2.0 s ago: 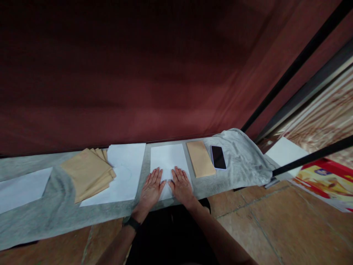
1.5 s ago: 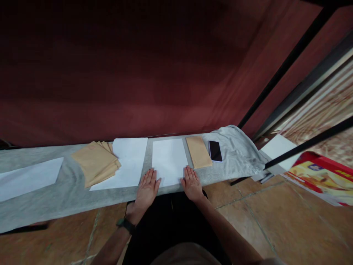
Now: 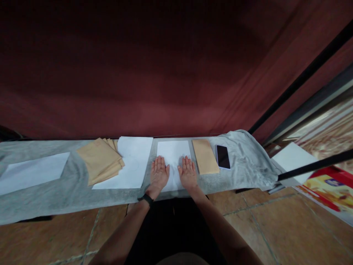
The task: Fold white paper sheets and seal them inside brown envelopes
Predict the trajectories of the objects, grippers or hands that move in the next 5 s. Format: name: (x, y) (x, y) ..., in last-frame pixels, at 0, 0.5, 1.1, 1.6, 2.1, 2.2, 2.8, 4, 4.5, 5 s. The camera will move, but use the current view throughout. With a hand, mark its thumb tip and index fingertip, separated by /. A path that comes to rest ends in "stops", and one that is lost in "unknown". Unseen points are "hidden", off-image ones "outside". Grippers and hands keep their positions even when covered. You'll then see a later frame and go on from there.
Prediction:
white paper sheet: (174, 163) (174, 163) (174, 163) (174, 163) (174, 163) (174, 163) (173, 166) (173, 173) (172, 172) (175, 169)
left hand: (168, 167)/(163, 158) (172, 155)/(171, 148) (167, 156)/(165, 149) (174, 182)/(177, 171) (166, 193)/(172, 182) (163, 193)/(172, 183) (158, 192)/(166, 185) (151, 191)/(154, 176) (161, 183)/(163, 178) (158, 175)/(157, 167)
right hand: (180, 167)/(183, 159) (175, 152)/(176, 146) (179, 150)/(182, 144) (178, 179)/(177, 169) (190, 187)/(190, 176) (190, 187)/(191, 176) (196, 190)/(192, 176) (191, 186)/(184, 178) (191, 184)/(185, 179) (192, 178)/(193, 169)

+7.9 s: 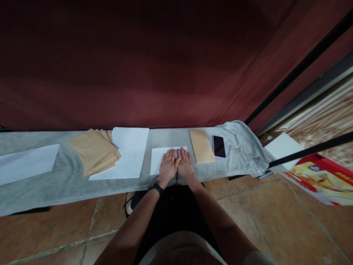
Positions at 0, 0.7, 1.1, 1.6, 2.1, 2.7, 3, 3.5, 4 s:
left hand: (178, 160)/(175, 151) (162, 161)/(156, 153) (162, 162)/(156, 153) (160, 163)/(154, 155) (172, 171)/(169, 161) (171, 168)/(172, 159) (168, 161)/(169, 152) (162, 161)/(159, 151) (160, 169)/(155, 159)
right hand: (179, 160)/(179, 150) (176, 159)/(179, 150) (171, 166)/(171, 157) (178, 170)/(182, 160) (183, 172)/(187, 162) (173, 163)/(172, 157) (170, 157)/(170, 151) (176, 157)/(179, 149) (181, 164)/(184, 155)

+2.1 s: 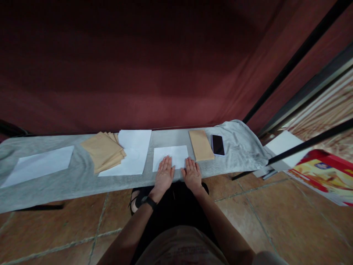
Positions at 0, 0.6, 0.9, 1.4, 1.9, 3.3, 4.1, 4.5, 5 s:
left hand: (172, 169)/(170, 159) (172, 166)/(172, 157) (169, 160)/(169, 151) (163, 159)/(161, 151) (161, 167)/(157, 158) (152, 150)/(151, 149) (158, 159)/(154, 150) (158, 159)/(156, 150) (172, 160)/(168, 152)
right hand: (183, 169)/(187, 160) (173, 161)/(172, 156) (171, 155)/(171, 150) (176, 156)/(179, 148) (181, 162)/(184, 153) (188, 152)/(188, 155) (186, 149)/(185, 145) (172, 158)/(172, 151) (174, 159)/(173, 151)

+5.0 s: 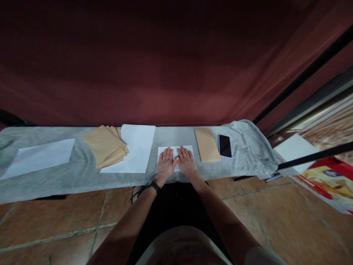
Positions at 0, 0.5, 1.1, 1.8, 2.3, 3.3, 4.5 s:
left hand: (176, 159)/(172, 150) (169, 159)/(164, 151) (176, 163)/(172, 155) (170, 166)/(163, 156) (167, 169)/(161, 160) (173, 167)/(170, 157) (176, 156)/(174, 148)
right hand: (178, 158)/(178, 150) (183, 158)/(187, 150) (178, 165)/(179, 156) (184, 168)/(188, 158) (188, 172)/(193, 161) (182, 168)/(183, 159) (185, 167)/(188, 157)

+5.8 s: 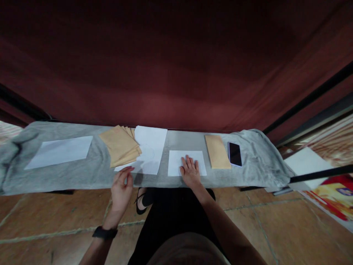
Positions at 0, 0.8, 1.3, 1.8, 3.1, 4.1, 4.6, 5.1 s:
left hand: (131, 175)/(135, 169) (181, 161)/(178, 153) (181, 154)/(182, 151) (174, 157)/(171, 157) (188, 171)/(187, 162) (188, 159)/(189, 150) (184, 153)/(180, 145) (181, 157)/(177, 148)
right hand: (182, 168)/(183, 159) (196, 171)/(200, 162) (199, 173)/(202, 163) (205, 173)/(205, 164) (186, 174)/(186, 164) (188, 154)/(186, 148) (190, 152)/(193, 145) (191, 156)/(194, 148)

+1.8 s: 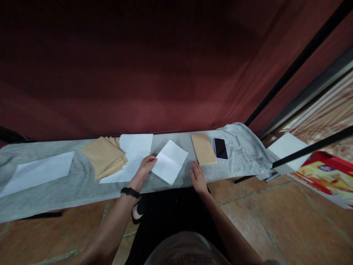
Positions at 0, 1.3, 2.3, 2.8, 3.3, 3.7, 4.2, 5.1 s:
left hand: (159, 160)/(157, 162) (176, 172)/(174, 164) (176, 161)/(176, 151) (171, 155)/(167, 148) (167, 159)/(163, 151) (168, 174)/(164, 165) (166, 159)/(166, 159) (168, 167)/(169, 168)
right hand: (191, 172)/(191, 163) (174, 176)/(173, 166) (174, 156)/(172, 150) (177, 153)/(179, 146) (178, 157)/(180, 149) (182, 175)/(184, 164) (186, 177)/(188, 167) (194, 173)/(198, 159)

